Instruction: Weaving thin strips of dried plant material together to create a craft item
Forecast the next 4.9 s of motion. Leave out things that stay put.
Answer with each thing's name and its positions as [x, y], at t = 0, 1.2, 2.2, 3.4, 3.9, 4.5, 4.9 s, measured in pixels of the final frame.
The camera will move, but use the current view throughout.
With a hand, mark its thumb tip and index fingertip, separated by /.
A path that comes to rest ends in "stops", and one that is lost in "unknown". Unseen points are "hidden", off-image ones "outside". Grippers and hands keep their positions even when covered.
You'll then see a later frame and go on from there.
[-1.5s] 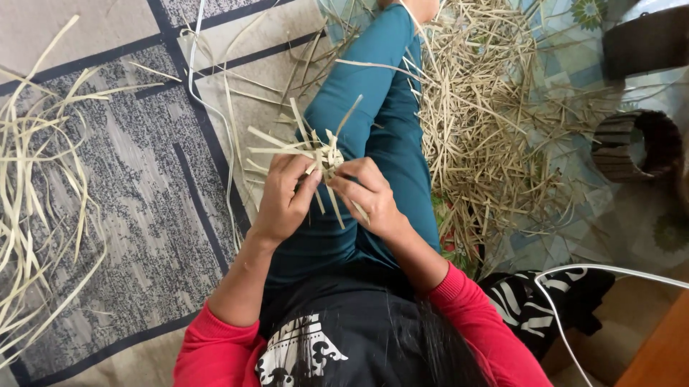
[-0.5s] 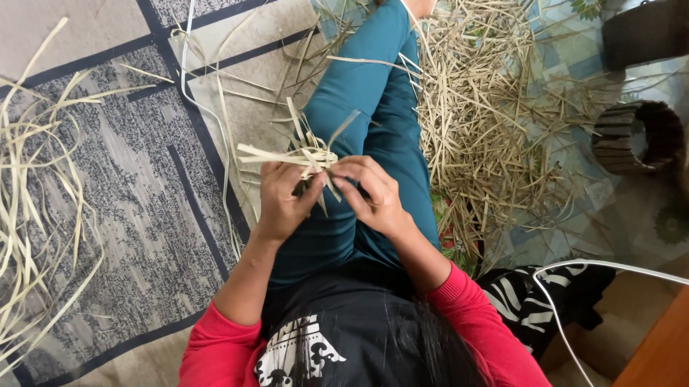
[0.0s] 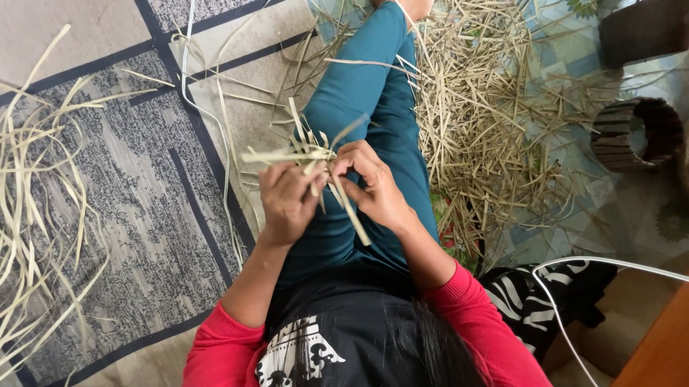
small woven straw craft piece: [319, 158] [312, 161] [316, 157] [321, 173] [312, 171] [311, 167] [318, 167]
left hand: [325, 176]/[324, 172] [319, 175]/[308, 167] [312, 166]/[305, 163] [318, 183]/[317, 181] [321, 192]/[318, 182] [316, 179]/[314, 181] [325, 178]/[322, 177]
right hand: [333, 176]/[332, 169] [327, 173]/[317, 161] [329, 172]/[323, 157] [327, 195]/[321, 194] [339, 204]/[320, 175] [328, 189]/[322, 185] [341, 193]/[336, 187]

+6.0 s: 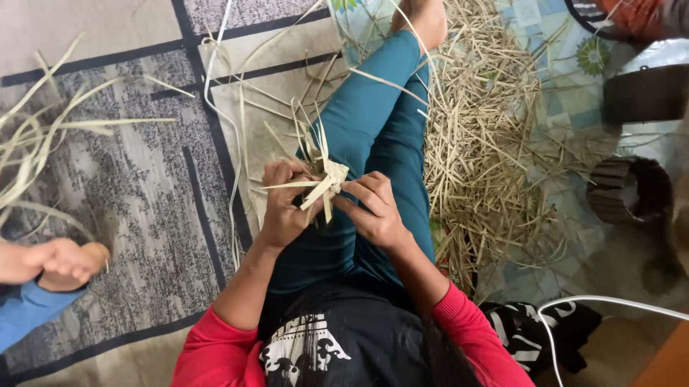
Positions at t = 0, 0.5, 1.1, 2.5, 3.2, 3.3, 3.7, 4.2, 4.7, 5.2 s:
small woven straw craft piece: [326, 177] [329, 168] [331, 171] [325, 164] [335, 168] stops
left hand: [331, 190]/[324, 186] [340, 183]/[343, 182] [340, 174]/[332, 166] [328, 173]/[318, 175] [343, 190]/[340, 178] [337, 181]/[338, 181] [340, 181]/[341, 185] [345, 187]/[332, 190] [338, 182]/[330, 191] [347, 191]/[330, 194]
right hand: [337, 199]/[332, 199] [345, 183]/[340, 168] [345, 183]/[342, 173] [341, 185]/[337, 168] [343, 181]/[346, 179] [347, 183]/[349, 183] [356, 207]/[343, 190] [343, 184]/[347, 171] [345, 197]/[339, 192] [353, 189]/[344, 183]

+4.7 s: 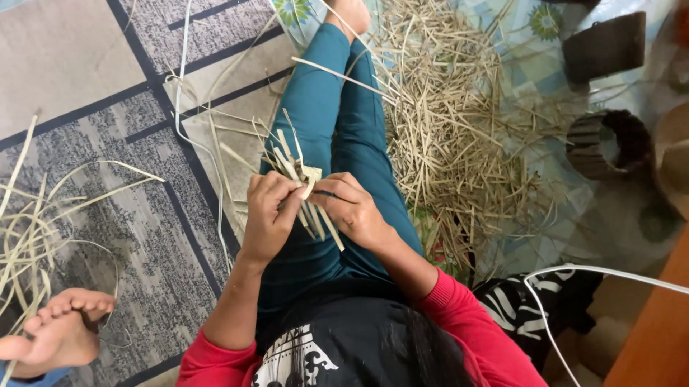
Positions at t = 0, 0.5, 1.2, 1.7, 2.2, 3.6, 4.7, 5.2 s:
small woven straw craft piece: [305, 180] [303, 179] [298, 179] [294, 181] [294, 183] [284, 179] stops
left hand: [307, 188]/[302, 199] [318, 196]/[303, 201] [307, 186]/[306, 188] [298, 185]/[300, 191] [302, 190]/[299, 188] [294, 186]/[281, 206] [307, 195]/[287, 183] [293, 208]/[287, 204]
right hand: [314, 203]/[308, 198] [321, 193]/[312, 188] [314, 182]/[312, 178] [309, 191]/[302, 188] [303, 193]/[301, 177] [301, 191]/[291, 180] [295, 196]/[287, 183] [290, 194]/[287, 170]

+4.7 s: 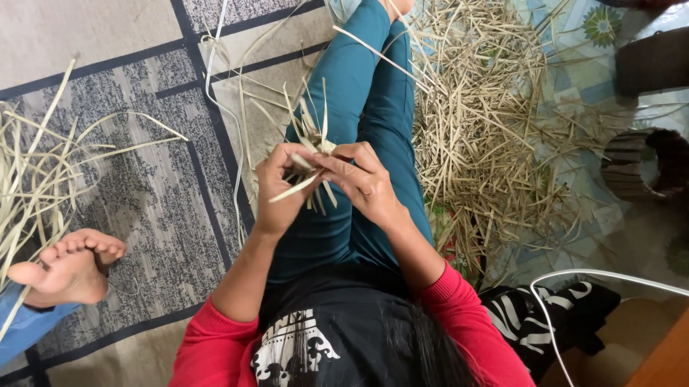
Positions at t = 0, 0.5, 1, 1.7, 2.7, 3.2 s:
left hand: [333, 173]/[314, 158] [320, 185]/[314, 180] [314, 164]/[309, 167] [320, 174]/[325, 170] [335, 173]/[330, 179] [331, 170]/[323, 180]
right hand: [322, 173]/[316, 157] [317, 170]/[317, 144] [324, 178]/[322, 165] [336, 184]/[328, 178] [338, 172]/[335, 156] [341, 179]/[336, 179]

